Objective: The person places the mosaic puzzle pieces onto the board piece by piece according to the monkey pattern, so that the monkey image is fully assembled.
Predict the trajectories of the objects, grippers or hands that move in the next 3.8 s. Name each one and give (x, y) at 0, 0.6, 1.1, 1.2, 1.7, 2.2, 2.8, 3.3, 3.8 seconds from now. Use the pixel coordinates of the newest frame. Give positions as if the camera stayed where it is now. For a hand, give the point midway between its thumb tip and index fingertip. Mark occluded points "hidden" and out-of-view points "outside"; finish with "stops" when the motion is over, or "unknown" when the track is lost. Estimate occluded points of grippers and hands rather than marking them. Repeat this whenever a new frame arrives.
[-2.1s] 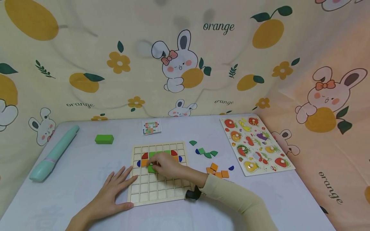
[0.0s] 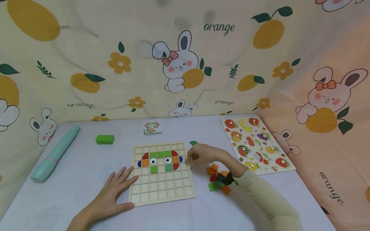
red quarter-circle tile: (213, 178) (213, 178) (218, 177) (218, 177) (217, 176) (180, 164) (144, 172) stops
right hand: (193, 163) (217, 179) (219, 179) (220, 179) (220, 177) (183, 166) (148, 173) (147, 170) (150, 172)

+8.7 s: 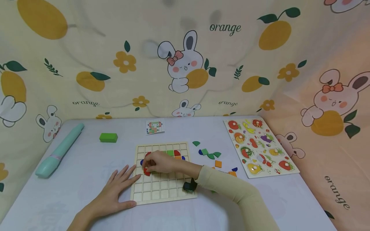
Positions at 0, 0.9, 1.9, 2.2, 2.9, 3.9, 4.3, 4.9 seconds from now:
orange square tile: (218, 164) (218, 164) (218, 164) (218, 164) (218, 164) (218, 164) (218, 163) (198, 161)
right hand: (148, 170) (149, 169) (167, 162) (199, 170) (224, 187) (222, 184) (222, 165) (200, 162)

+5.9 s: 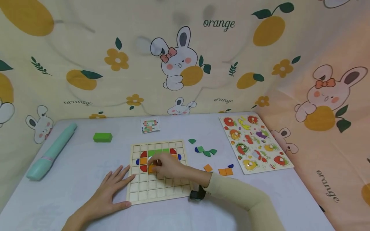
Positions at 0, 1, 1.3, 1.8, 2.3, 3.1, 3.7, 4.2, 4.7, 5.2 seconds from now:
dark green quarter-circle tile: (213, 151) (213, 151) (213, 151) (213, 151) (213, 151) (213, 151) (168, 159) (145, 173) (143, 178) (143, 178)
right hand: (153, 167) (153, 176) (153, 176) (155, 176) (191, 159) (214, 152) (171, 159) (148, 172) (145, 177) (145, 177)

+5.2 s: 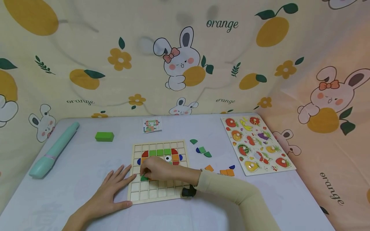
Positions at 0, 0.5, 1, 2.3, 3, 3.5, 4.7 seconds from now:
orange square tile: (209, 168) (209, 168) (209, 168) (193, 163) (160, 174) stops
right hand: (146, 176) (148, 178) (192, 159) (196, 162) (163, 172) (161, 176) (182, 159)

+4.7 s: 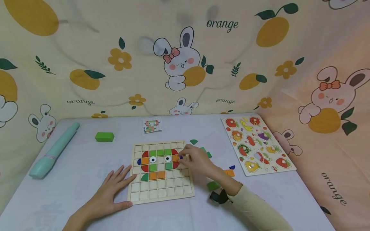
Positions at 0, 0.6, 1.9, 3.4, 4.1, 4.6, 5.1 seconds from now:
green square tile: (217, 184) (217, 184) (210, 177) (154, 183) stops
right hand: (182, 159) (215, 183) (213, 178) (156, 182) (155, 184) (156, 182) (205, 187)

